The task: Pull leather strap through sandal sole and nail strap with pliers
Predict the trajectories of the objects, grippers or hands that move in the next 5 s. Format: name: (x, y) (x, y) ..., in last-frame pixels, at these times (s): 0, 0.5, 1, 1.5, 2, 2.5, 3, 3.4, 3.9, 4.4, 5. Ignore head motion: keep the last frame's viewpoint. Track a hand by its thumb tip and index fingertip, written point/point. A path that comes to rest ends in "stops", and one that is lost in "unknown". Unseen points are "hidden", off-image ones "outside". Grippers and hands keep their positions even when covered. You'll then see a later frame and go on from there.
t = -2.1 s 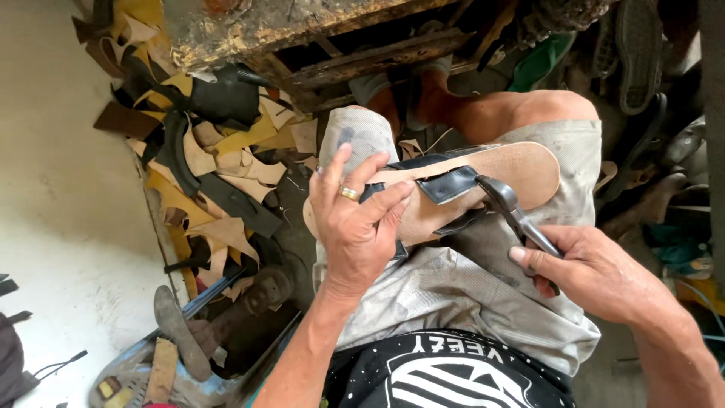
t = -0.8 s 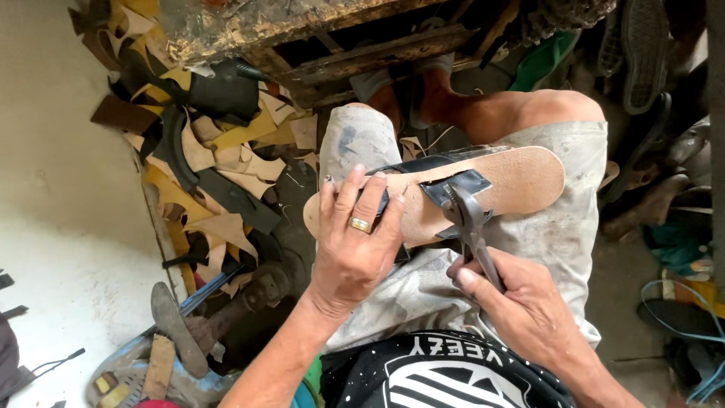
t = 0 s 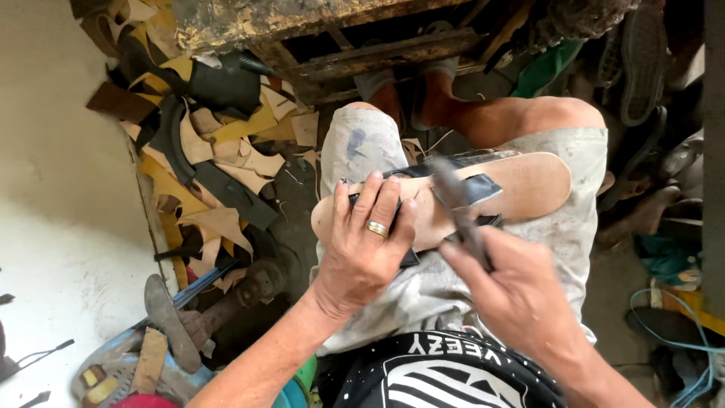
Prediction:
metal lasting pliers: (463, 218) (519, 240) (498, 220) (471, 207) (477, 220) (473, 170) (458, 180) (464, 191) (484, 222) (465, 236) (519, 244)
left hand: (398, 217)/(410, 203) (397, 217)/(408, 205) (396, 219)/(413, 203) (396, 219)/(407, 204) (390, 212)/(408, 198) (393, 204)/(410, 200) (387, 209)/(406, 198) (386, 209)/(406, 198) (399, 210)/(413, 196) stops
right hand: (448, 249)/(477, 279) (472, 258)/(478, 289) (475, 251)/(482, 276) (461, 241)/(487, 273) (467, 254)/(503, 286) (451, 230)/(482, 243) (444, 236)/(478, 245) (441, 242)/(471, 252) (459, 254)/(465, 267) (456, 270)/(466, 286) (480, 273)/(478, 282)

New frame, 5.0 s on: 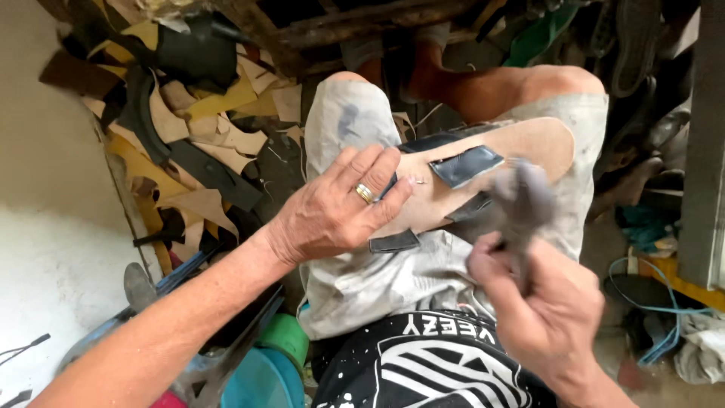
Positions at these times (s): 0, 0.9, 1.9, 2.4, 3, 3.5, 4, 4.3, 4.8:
black-strapped sandal with tan sole on a shoe last: (439, 182) (440, 179) (465, 174) (455, 177) (450, 179) stops
metal lasting pliers: (520, 232) (538, 217) (518, 243) (518, 235) (536, 226) (533, 218) (506, 232) (515, 237) (515, 214)
left hand: (391, 198)/(406, 186) (406, 189)/(407, 192) (406, 132)/(413, 139) (426, 140)/(436, 137) (445, 155)/(453, 152) (436, 158)/(452, 151) (497, 193)/(455, 164) (452, 159)/(455, 162) (456, 152)/(463, 149)
right hand: (479, 263)/(477, 272) (509, 244)/(507, 257) (509, 273)/(489, 278) (510, 268)/(529, 298) (529, 255)/(553, 292) (530, 248)/(575, 280) (508, 276)/(532, 290) (525, 272)/(538, 284) (524, 245)/(553, 260)

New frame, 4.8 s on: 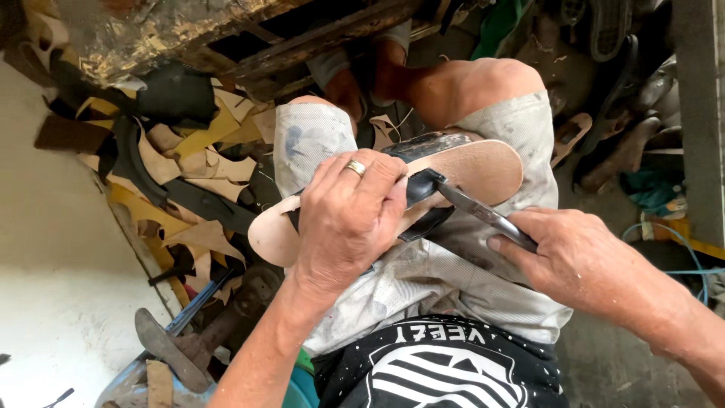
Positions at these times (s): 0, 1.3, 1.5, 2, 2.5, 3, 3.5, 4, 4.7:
metal lasting pliers: (483, 213) (479, 217) (480, 221) (548, 236) (540, 224) (489, 210) (559, 221) (691, 249) (523, 190)
left hand: (393, 174)/(397, 172) (415, 161)/(419, 167) (416, 169)/(421, 168) (406, 175)/(417, 171) (411, 170)/(416, 165) (409, 169)/(409, 166) (418, 175)/(410, 169) (416, 178)/(410, 169) (412, 181)/(410, 168)
right hand: (495, 244)/(526, 255) (491, 244)/(525, 255) (489, 248)/(515, 259) (530, 274)/(520, 277) (486, 248)/(481, 269) (465, 238)/(475, 277) (495, 234)/(482, 263) (570, 262)/(550, 289) (494, 242)/(497, 266)

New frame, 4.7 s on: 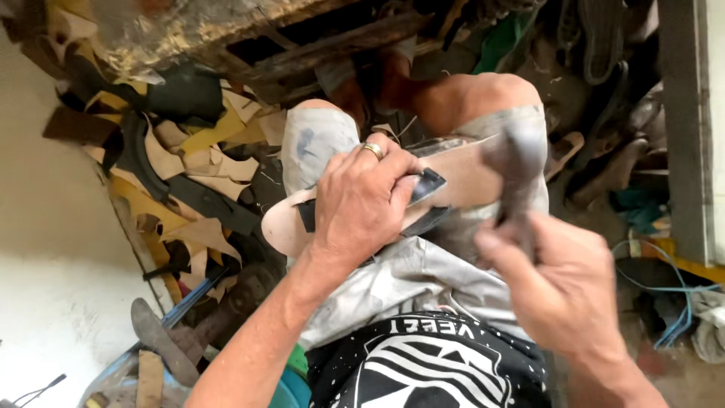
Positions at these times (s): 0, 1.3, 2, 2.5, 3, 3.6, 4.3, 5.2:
black-strapped sandal with tan sole on a shoe last: (393, 198) (389, 206) (389, 209) (388, 198) (385, 187) (386, 207) (411, 158) (422, 186)
metal lasting pliers: (515, 198) (550, 201) (540, 196) (530, 195) (530, 189) (530, 194) (557, 235) (494, 226)
left hand: (416, 187)/(415, 175) (391, 208)/(387, 135) (412, 218)/(389, 168) (398, 192)/(388, 164) (390, 169)/(394, 155) (464, 157)/(451, 163) (303, 208)/(296, 158) (376, 184)/(374, 172)
right hand: (488, 244)/(490, 266) (501, 246)/(494, 266) (513, 227)/(505, 244) (493, 217)/(493, 237) (497, 214)/(500, 236) (503, 220)/(510, 241) (525, 272)/(526, 296) (480, 254)/(473, 270)

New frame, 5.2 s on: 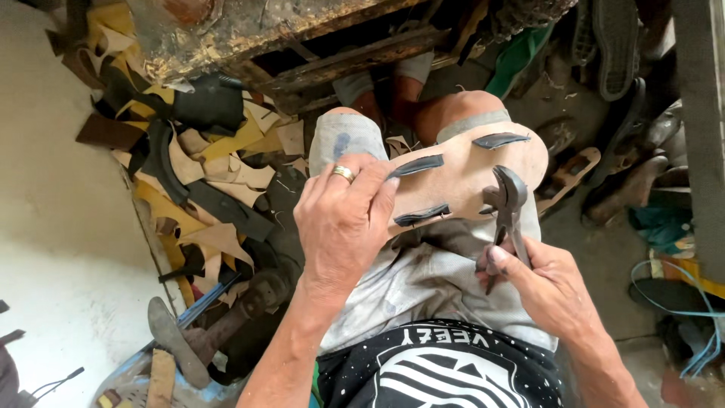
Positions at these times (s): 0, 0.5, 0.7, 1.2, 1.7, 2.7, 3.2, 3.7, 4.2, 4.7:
black-strapped sandal with tan sole on a shoe last: (436, 181) (432, 184) (430, 191) (420, 201) (431, 189) (432, 166) (437, 165) (440, 158) (449, 171) (456, 173)
metal lasting pliers: (507, 224) (452, 249) (448, 250) (447, 260) (447, 244) (444, 231) (439, 231) (425, 229) (424, 240) (426, 244)
left hand: (391, 179)/(390, 168) (378, 194)/(394, 176) (368, 212)/(374, 169) (388, 204)/(381, 186) (385, 180)/(382, 175) (375, 173)/(376, 144) (383, 160)/(364, 150) (384, 130)/(376, 113) (375, 133)/(375, 121) (392, 131)/(394, 122)
right hand: (494, 253)/(486, 269) (454, 288)/(435, 290) (446, 290)/(430, 293) (437, 291)/(445, 311) (421, 264)/(447, 281) (412, 246)/(421, 253) (402, 239)/(427, 252) (401, 243)/(433, 257) (394, 258)/(431, 271) (396, 263)/(434, 275)

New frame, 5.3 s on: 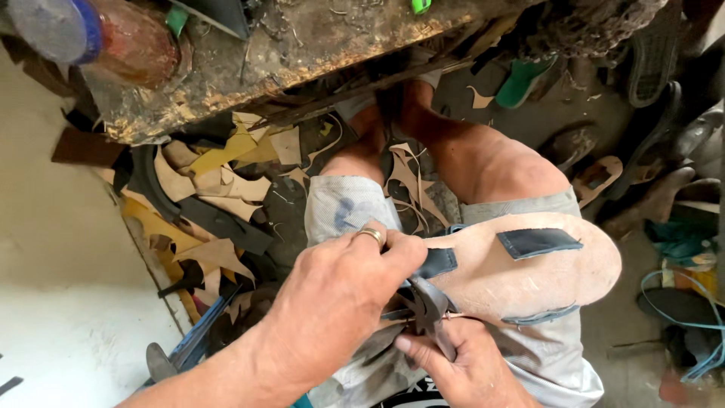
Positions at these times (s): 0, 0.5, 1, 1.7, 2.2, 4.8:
black-strapped sandal with tan sole on a shoe last: (467, 270) (464, 288) (455, 310) (450, 307) (455, 300) hidden
metal lasting pliers: (434, 321) (437, 331) (452, 361) (448, 365) (445, 355) hidden
left hand: (389, 277)/(397, 251) (374, 307)/(380, 283) (385, 345)/(393, 320) (379, 378)/(399, 334) (369, 365)/(387, 349) (194, 139)/(191, 123)
right hand: (402, 345)/(421, 361) (415, 354)/(435, 370) (430, 384)/outside (432, 380)/(468, 400) (434, 372)/(469, 389) unknown

